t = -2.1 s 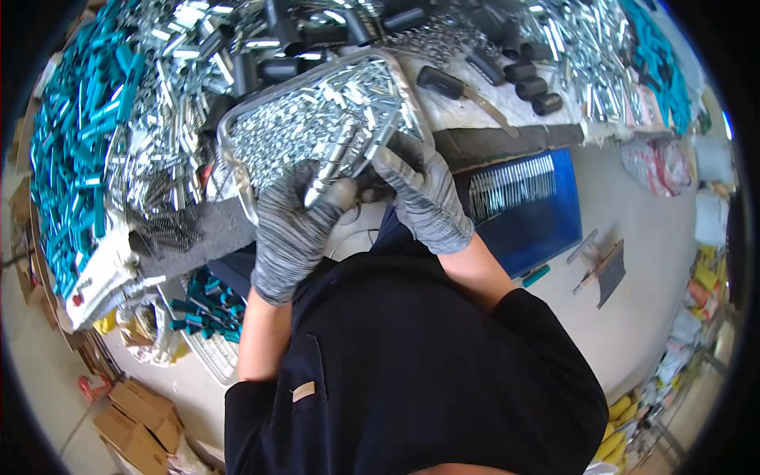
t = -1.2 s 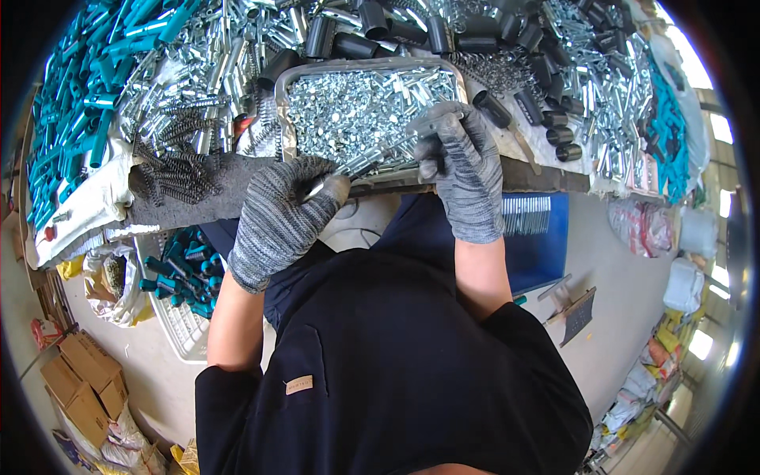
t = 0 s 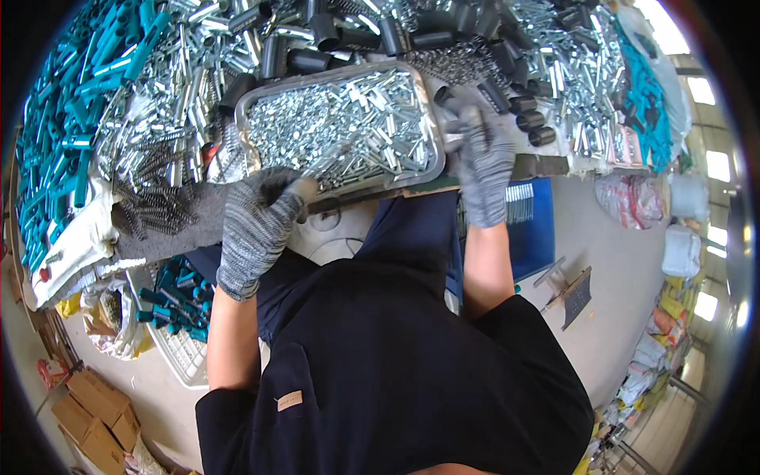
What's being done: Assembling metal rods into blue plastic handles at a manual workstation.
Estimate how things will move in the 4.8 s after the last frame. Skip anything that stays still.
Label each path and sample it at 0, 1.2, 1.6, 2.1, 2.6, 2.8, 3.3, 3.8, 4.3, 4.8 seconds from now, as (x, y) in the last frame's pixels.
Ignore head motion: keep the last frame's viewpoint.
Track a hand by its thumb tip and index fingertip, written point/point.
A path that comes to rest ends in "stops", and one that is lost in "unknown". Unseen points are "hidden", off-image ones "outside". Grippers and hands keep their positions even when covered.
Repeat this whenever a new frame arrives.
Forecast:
shiny metal tube: (323, 170) (349, 154) (345, 158) (340, 161) hidden hidden hidden hidden hidden (365, 131)
teal slotted plastic sleeve: hidden (143, 49) (168, 39) (444, 129) (364, 175) (347, 189) (250, 151) (283, 148) (309, 134) (420, 91)
left hand: (309, 186)/(308, 194) (341, 163)/(334, 166) (337, 163)/(330, 162) (329, 175)/(322, 177) (324, 167)/(327, 192) (346, 193)/(342, 190) (248, 182)/(243, 160) (288, 179)/(275, 152) (312, 168)/(291, 130) (305, 136)/(300, 127)
right hand: (466, 108)/(458, 99) (173, 36)/(156, 26) (195, 29)/(181, 12) (484, 113)/(474, 108) (397, 143)/(386, 144) (378, 147)/(363, 165) (325, 141)/(314, 130) (311, 155)/(307, 139) (316, 136)/(309, 119) (443, 90)/(407, 82)

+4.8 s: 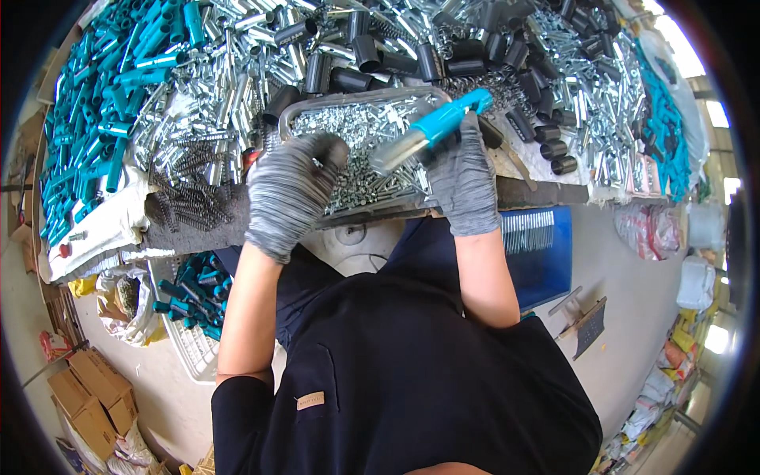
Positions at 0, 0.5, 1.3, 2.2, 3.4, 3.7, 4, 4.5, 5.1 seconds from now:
shiny metal tube: (399, 151) (415, 222) (411, 241) (416, 233) (422, 241) (425, 187) (449, 187) (443, 235) hidden
teal slotted plastic sleeve: (451, 116) (396, 143) (387, 156) (396, 152) (424, 144) (458, 121) (491, 131) (417, 162) (410, 171)
black plastic collar: (294, 33) (294, 33) (294, 33) (294, 33) (294, 33) (294, 33) (294, 33) (374, 83) (388, 125)
left hand: (343, 151)/(337, 143) (338, 150)/(344, 136) (391, 160)/(383, 140) (342, 150)/(332, 150) (409, 144)/(380, 149) (453, 185)/(419, 145) (407, 117)/(382, 96) (374, 69)/(363, 45) (416, 141)/(376, 149)
right hand: (473, 117)/(440, 107) (417, 141)/(384, 144) (411, 165)/(376, 143) (415, 146)/(385, 158) (453, 138)/(386, 140) (486, 125)/(441, 113) (508, 134)/(480, 122) (434, 162)/(410, 172) (403, 175)/(387, 167)

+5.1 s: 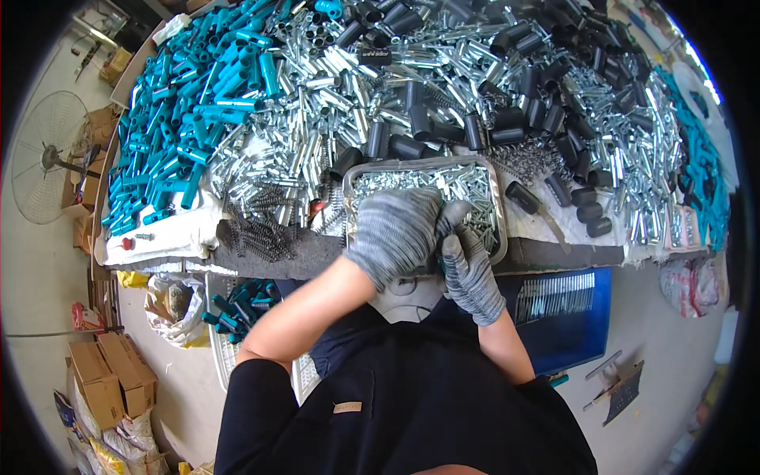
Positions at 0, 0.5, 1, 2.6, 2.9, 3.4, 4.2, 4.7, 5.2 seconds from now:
teal slotted plastic sleeve: (451, 235) (446, 240) (442, 246) (462, 241) (471, 250) (443, 278) (448, 252) (436, 247) (447, 276)
black plastic collar: (434, 194) (439, 223) (435, 229) (465, 239) (475, 236) (441, 275) (443, 241) (426, 232) (435, 236)
teal pistol-grip handle: hidden hidden hidden outside (411, 179) (372, 237) (414, 194) (392, 189) (398, 159)
left hand: (456, 209)/(424, 213) (327, 136)/(323, 121) (433, 197)/(444, 178) outside (417, 183)/(421, 140) (380, 257)/(392, 223) (447, 153)/(383, 152) (409, 146)/(350, 156) (419, 131)/(406, 102)
right hand: (442, 238)/(433, 229) (443, 233)/(441, 241) (440, 244)/(436, 235) (460, 253)/(460, 242) (479, 250)/(463, 240) (430, 298)/(441, 259) (429, 259)/(445, 239) (409, 250)/(438, 231) (448, 237)/(418, 260)

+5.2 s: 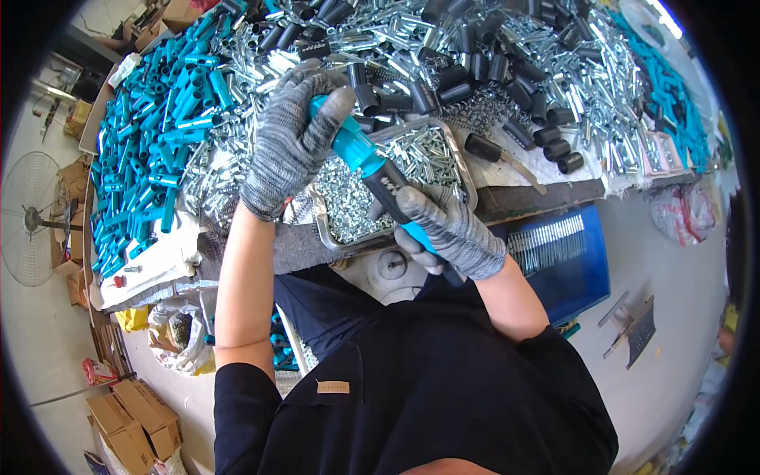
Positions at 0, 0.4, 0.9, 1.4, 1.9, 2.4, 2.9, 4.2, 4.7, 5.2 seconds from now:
shiny metal tube: (452, 275) (450, 297) hidden hidden hidden hidden hidden (439, 213) (416, 248) (418, 240)
teal slotted plastic sleeve: (416, 233) (419, 249) (466, 248) (419, 269) (453, 252) (447, 238) (412, 243) (492, 215) (476, 245) (472, 236)
black plastic collar: (391, 192) (394, 210) (450, 213) (388, 240) (435, 215) (432, 203) (417, 212) (536, 221) (527, 242) (518, 233)
teal pistol-grip handle: (342, 131) (354, 120) (382, 119) (326, 170) (384, 132) (383, 139) (367, 86) (604, 231) (602, 250) (584, 230)
short metal nozzle tip: hidden hidden hidden hidden hidden hidden hidden (364, 203) (378, 249) (381, 243)
left hand: (355, 99)/(342, 81) (368, 124)/(345, 113) (185, 114)/(324, 111) (351, 61)/(387, 70) (351, 72)/(387, 76) (376, 93)/(396, 69) (478, 127)/(466, 119) (360, 206)/(359, 184) (377, 240)/(383, 251) (386, 257)/(380, 232)
right hand: (405, 191)/(386, 225) (418, 198)/(375, 238) (490, 203)/(420, 249) (413, 241)/(387, 222) (447, 226)/(406, 250) (453, 203)/(415, 234) (389, 252)/(393, 252) (446, 228)/(438, 202) (424, 266)/(424, 234) (429, 248)/(423, 229)

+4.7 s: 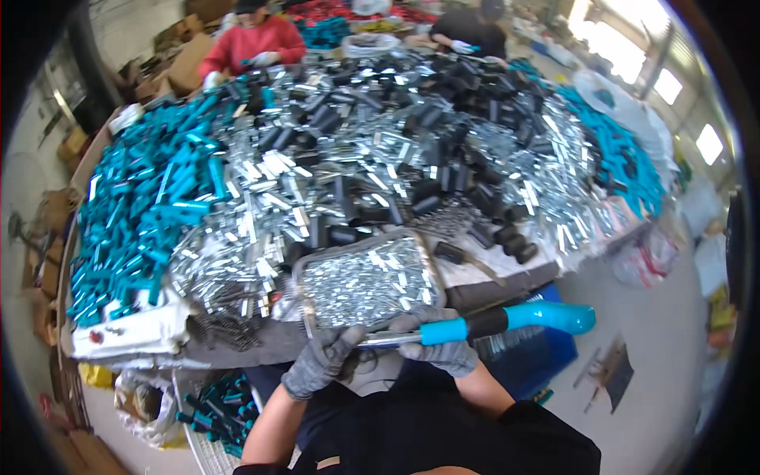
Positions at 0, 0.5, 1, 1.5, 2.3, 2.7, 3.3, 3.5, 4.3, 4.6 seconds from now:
shiny metal tube: (392, 338) (393, 331) (394, 339) (398, 334) (407, 324) (407, 332) (417, 316) (421, 311) (415, 298) (420, 306)
teal slotted plastic sleeve: (443, 331) (439, 324) (440, 330) (441, 325) (450, 321) (455, 326) (462, 314) (462, 306) (460, 301) (464, 298)
black plastic collar: (486, 323) (478, 317) (480, 320) (478, 316) (486, 318) (498, 318) (499, 311) (496, 303) (496, 302) (502, 291)
teal pistol-grip handle: (551, 316) (534, 304) (538, 308) (535, 301) (540, 310) (559, 310) (554, 303) (547, 287) (549, 298) (555, 270)
short metal nozzle tip: (359, 341) (362, 335) (363, 344) (365, 338) (375, 327) (377, 324) (380, 320) (385, 315) (383, 297) (379, 314)
left hand: (359, 333)/(363, 342) (367, 347)/(360, 326) (360, 338)/(369, 358) (373, 346)/(371, 343) (380, 339)/(376, 314) (377, 331)/(375, 339) (388, 336)/(384, 307) (382, 327)/(384, 301) (380, 299)/(372, 286) (396, 325)/(400, 310)
right hand: (400, 352)/(399, 327) (403, 338)/(397, 323) (405, 350)/(396, 328) (407, 342)/(397, 323) (416, 332)/(408, 313) (411, 346)/(412, 323) (428, 325)/(416, 307) (433, 314)/(418, 300) (427, 303)/(418, 287) (427, 309)/(417, 300)

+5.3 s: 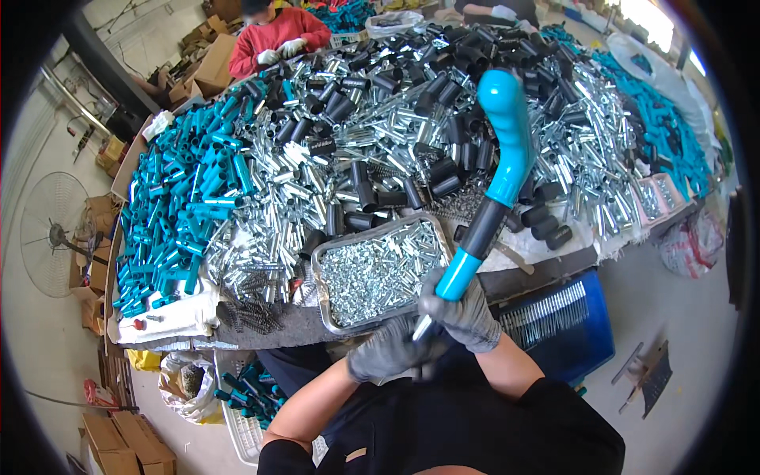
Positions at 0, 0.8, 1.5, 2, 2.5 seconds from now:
shiny metal tube: (425, 324) (444, 310) (408, 388) (413, 352) (414, 346)
teal slotted plastic sleeve: (458, 274) (485, 266) (438, 331) (448, 291) (461, 303)
black plastic collar: (484, 228) (520, 221) (464, 271) (479, 235) (505, 262)
teal pistol-grip handle: (509, 133) (564, 127) (496, 144) (509, 180) (562, 195)
left hand: (440, 348)/(433, 365) (448, 328)/(432, 336) (406, 408)/(428, 400) (421, 364)/(422, 360) (418, 343)/(409, 344)
right hand: (421, 300)/(427, 298) (458, 271)/(460, 276) (401, 378)/(399, 351) (399, 324)/(408, 311) (417, 319)/(425, 311)

